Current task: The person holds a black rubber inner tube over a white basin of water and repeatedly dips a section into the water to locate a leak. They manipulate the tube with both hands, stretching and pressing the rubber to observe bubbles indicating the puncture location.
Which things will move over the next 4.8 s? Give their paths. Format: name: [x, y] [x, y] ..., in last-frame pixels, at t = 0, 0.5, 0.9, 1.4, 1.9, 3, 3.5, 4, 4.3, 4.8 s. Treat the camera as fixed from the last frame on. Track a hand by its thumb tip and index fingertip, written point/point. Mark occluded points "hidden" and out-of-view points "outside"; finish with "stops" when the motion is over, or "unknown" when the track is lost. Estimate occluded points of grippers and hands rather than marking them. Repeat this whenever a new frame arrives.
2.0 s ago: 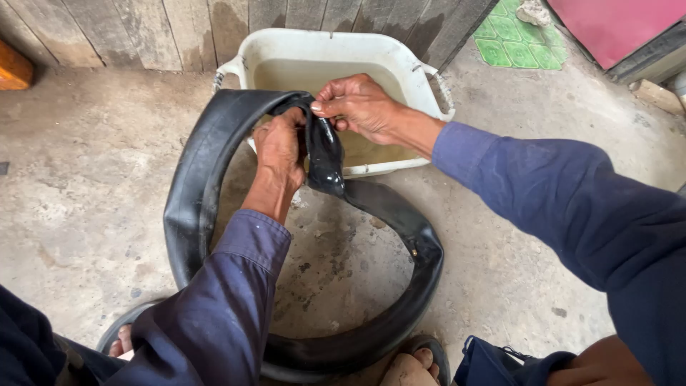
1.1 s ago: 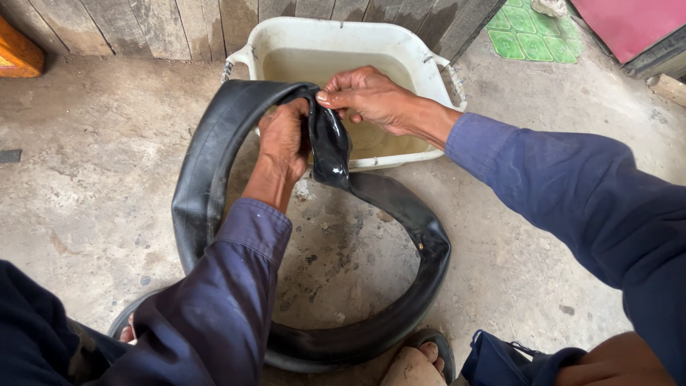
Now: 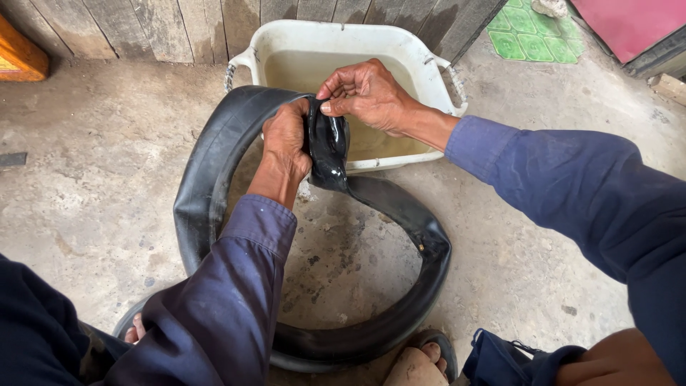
left hand: [310, 105]/[312, 104] [311, 106]/[314, 104] [307, 107]/[308, 105] [310, 107]/[314, 106] [308, 106]/[312, 106] [307, 107]/[312, 110] [307, 106]/[312, 103] [298, 101]/[296, 96] [296, 102]/[295, 99] [310, 99]/[318, 104]
right hand: [326, 112]/[322, 103] [332, 109]/[324, 97] [330, 113]/[323, 107] [326, 112]/[320, 104] [328, 120]/[325, 105] [329, 119]/[328, 115] [322, 110]/[324, 98] [323, 119]/[331, 114] [326, 117]/[332, 114] [328, 109]/[334, 108]

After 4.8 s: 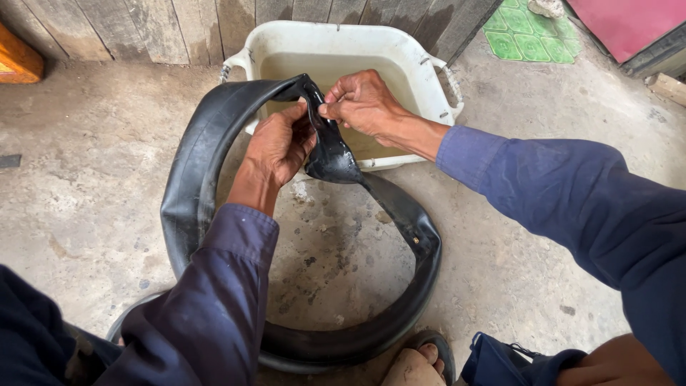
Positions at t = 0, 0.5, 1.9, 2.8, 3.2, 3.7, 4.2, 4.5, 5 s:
left hand: [302, 100]/[310, 105] [307, 99]/[306, 100] [311, 90]/[316, 97] [313, 98]/[311, 98] [316, 102]/[317, 103] [310, 102]/[310, 100] [286, 95]/[292, 97] [300, 95]/[300, 91] [288, 98]/[297, 92]
right hand: [321, 109]/[327, 108] [323, 112]/[323, 108] [332, 107]/[330, 103] [336, 108]/[333, 107] [338, 102]/[329, 97] [328, 99]/[322, 94] [319, 102]/[317, 94] [326, 102]/[330, 102] [325, 104]/[332, 100]

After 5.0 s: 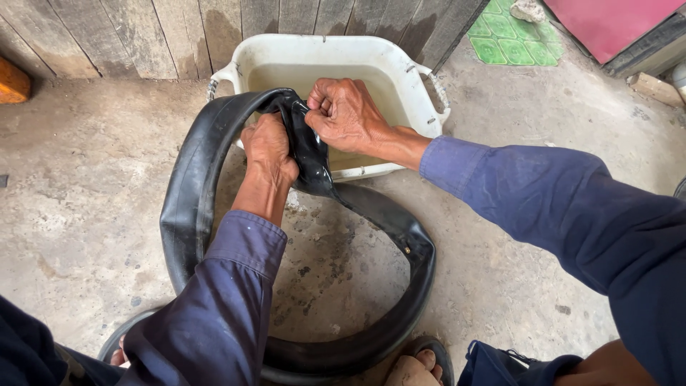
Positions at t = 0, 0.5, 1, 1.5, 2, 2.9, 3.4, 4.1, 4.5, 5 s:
black rubber inner tube: [190, 180] [187, 182] [184, 186] [185, 191] [182, 186] stops
left hand: [276, 112]/[285, 106] [272, 118]/[284, 112] [272, 118]/[282, 116] [275, 118]/[290, 117] [273, 125]/[281, 122] [272, 126]/[280, 123] [271, 122]/[283, 109] [265, 122]/[276, 112] [263, 120]/[274, 109] [279, 115]/[287, 104]
right hand: [312, 116]/[319, 113] [299, 121]/[316, 123] [294, 131]/[310, 136] [305, 146]/[320, 133] [296, 142]/[320, 141] [294, 148]/[323, 146] [304, 138]/[310, 125] [295, 133]/[303, 129] [299, 136]/[304, 130] [297, 121]/[306, 116]

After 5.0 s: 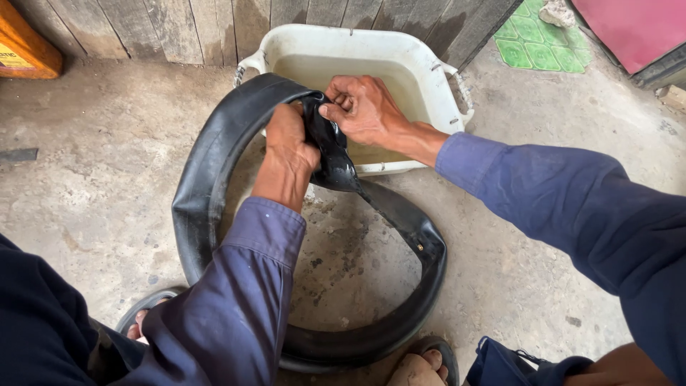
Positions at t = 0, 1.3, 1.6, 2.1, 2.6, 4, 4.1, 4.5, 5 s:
left hand: [304, 102]/[314, 91] [302, 105]/[310, 98] [306, 102]/[315, 95] [308, 104]/[314, 97] [299, 103]/[305, 96] [302, 101]/[310, 94] [303, 101]/[312, 92] [320, 100]/[325, 93] unknown

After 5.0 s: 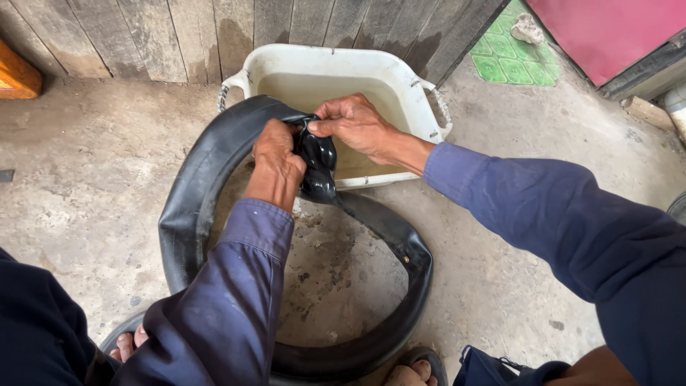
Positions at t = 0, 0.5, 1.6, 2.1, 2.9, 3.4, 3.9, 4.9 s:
right hand: [312, 130]/[316, 133] [313, 136]/[322, 137] [312, 140]/[324, 140] [314, 144]/[317, 141] [312, 133]/[315, 127] [318, 128]/[323, 122] [314, 162]/[333, 135] [322, 139]/[330, 137]

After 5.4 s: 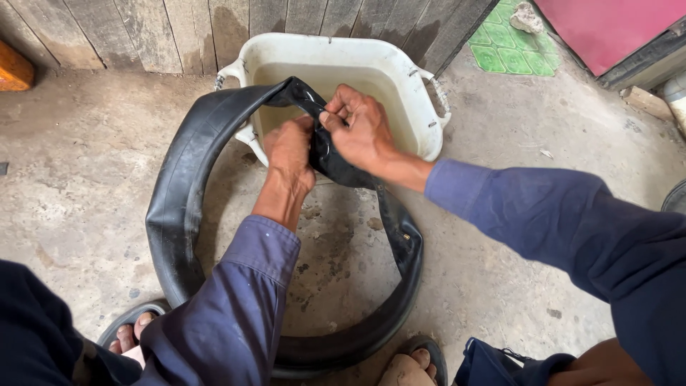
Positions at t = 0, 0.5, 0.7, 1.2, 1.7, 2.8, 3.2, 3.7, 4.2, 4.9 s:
left hand: [307, 121]/[313, 117] [308, 137]/[313, 136] [298, 138]/[299, 131] [315, 139]/[321, 148] [310, 139]/[316, 132] [263, 102]/[256, 101] [267, 94]/[261, 110] [277, 99]/[268, 119] [282, 100]/[291, 101] [300, 126]/[310, 115]
right hand: [323, 116]/[331, 115] [330, 129]/[334, 117] [324, 118]/[326, 115] [315, 133]/[319, 125] [336, 133]/[327, 132] [316, 129]/[313, 124] [301, 139]/[311, 114] [288, 129]/[298, 114] [309, 114]/[312, 109] [319, 116]/[323, 111]

